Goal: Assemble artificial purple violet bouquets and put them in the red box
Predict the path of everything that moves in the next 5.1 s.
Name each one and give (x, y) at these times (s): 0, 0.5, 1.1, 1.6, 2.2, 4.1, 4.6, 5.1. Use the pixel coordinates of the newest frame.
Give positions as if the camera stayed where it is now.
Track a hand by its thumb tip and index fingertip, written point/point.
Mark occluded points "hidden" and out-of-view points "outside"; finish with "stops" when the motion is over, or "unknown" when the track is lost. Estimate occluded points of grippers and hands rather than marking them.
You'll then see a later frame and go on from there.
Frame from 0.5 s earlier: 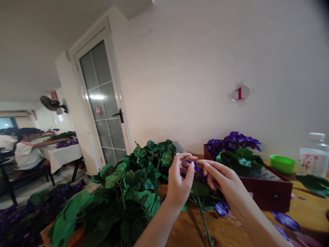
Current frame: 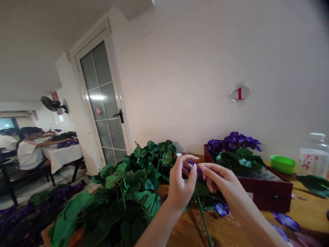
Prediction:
purple violet bouquet with green leaves and long stem: (198, 191) (198, 191) (198, 191) (198, 191) (198, 191) (198, 191) (193, 189) (194, 182)
left hand: (195, 166)/(195, 159) (196, 168)/(196, 159) (197, 165)/(194, 157) (198, 164)/(194, 157) (197, 164)/(194, 163) (176, 152)/(176, 148) (176, 152)/(174, 150) (186, 158)/(187, 156)
right hand: (201, 165)/(197, 168) (199, 166)/(198, 171) (203, 164)/(201, 162) (203, 165)/(201, 163) (199, 166)/(196, 164) (203, 216)/(213, 224) (200, 208)/(207, 216) (202, 203)/(203, 208)

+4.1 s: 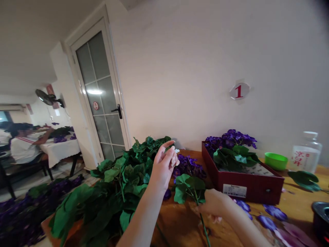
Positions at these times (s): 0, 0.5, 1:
purple violet bouquet with green leaves and long stem: (191, 186) (191, 181) (193, 175)
left hand: (175, 147)/(175, 143) (175, 147)/(173, 145) (185, 153)/(186, 151)
right hand: (199, 208)/(208, 214) (196, 200)/(202, 208) (198, 196)/(199, 201)

